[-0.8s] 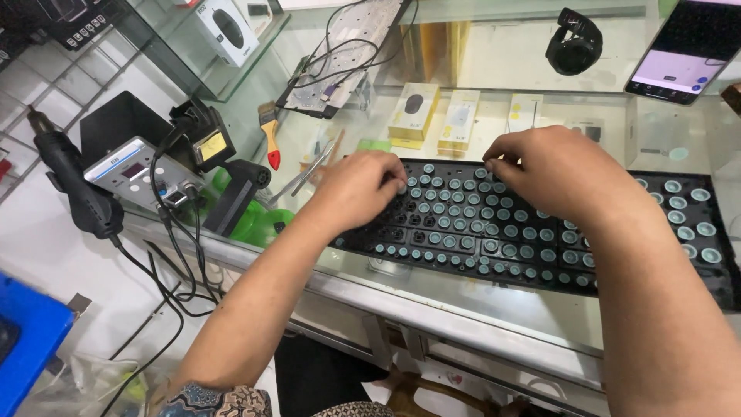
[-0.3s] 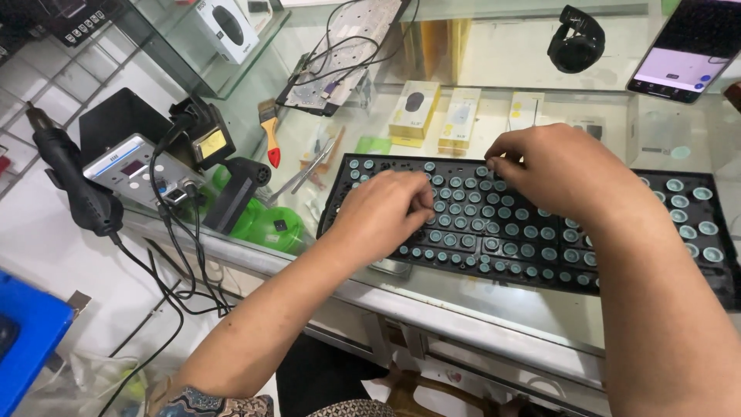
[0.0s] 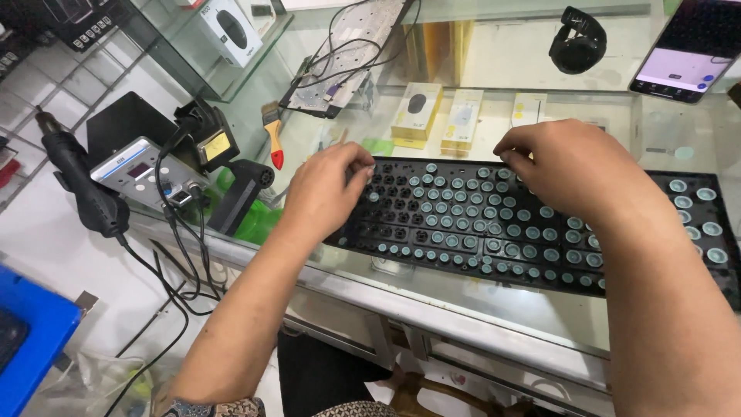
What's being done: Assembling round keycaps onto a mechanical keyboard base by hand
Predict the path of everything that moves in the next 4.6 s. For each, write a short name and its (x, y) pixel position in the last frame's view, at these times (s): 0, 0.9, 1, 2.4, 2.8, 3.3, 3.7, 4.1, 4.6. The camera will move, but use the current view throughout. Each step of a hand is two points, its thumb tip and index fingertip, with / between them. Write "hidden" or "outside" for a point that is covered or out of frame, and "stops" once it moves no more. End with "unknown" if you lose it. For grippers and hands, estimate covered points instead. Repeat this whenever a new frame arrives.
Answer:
small teal round keycap: (357, 165) (357, 165) (357, 165) (420, 236) (421, 229) (428, 231) hidden hidden hidden
left hand: (369, 173)/(371, 168) (410, 220)/(415, 217) (408, 221)/(416, 219) (419, 234)/(420, 231) (411, 222)/(412, 218) (353, 146)/(362, 144) (365, 166)/(374, 166) (370, 168)/(374, 165) (394, 184)/(395, 179)
right hand: (516, 154)/(502, 159) (506, 160)/(499, 164) (506, 161)/(499, 164) (506, 163)/(499, 167) (515, 153)/(506, 157) (557, 122)/(554, 123) (524, 138)/(527, 133) (515, 144)/(519, 140) (505, 149)/(508, 143)

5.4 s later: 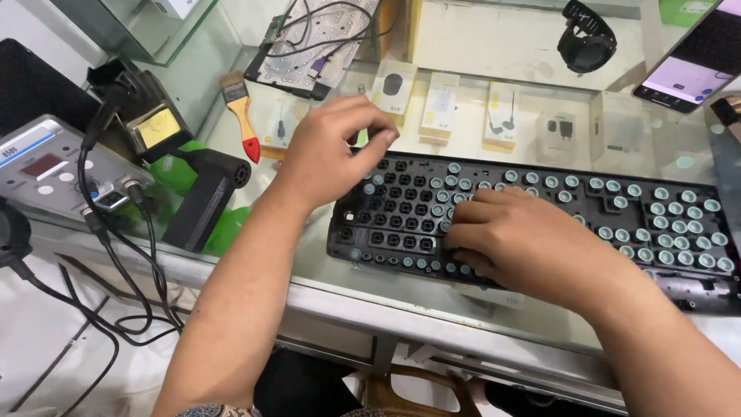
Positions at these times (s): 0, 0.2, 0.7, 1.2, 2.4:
left hand: (392, 135)/(393, 136) (369, 145)/(372, 145) (356, 174)/(367, 176) (427, 230)/(433, 230) (361, 176)/(372, 177)
right hand: (460, 254)/(458, 251) (470, 251)/(466, 251) (460, 261)/(463, 259) (485, 195)/(474, 178) (442, 257)/(440, 253)

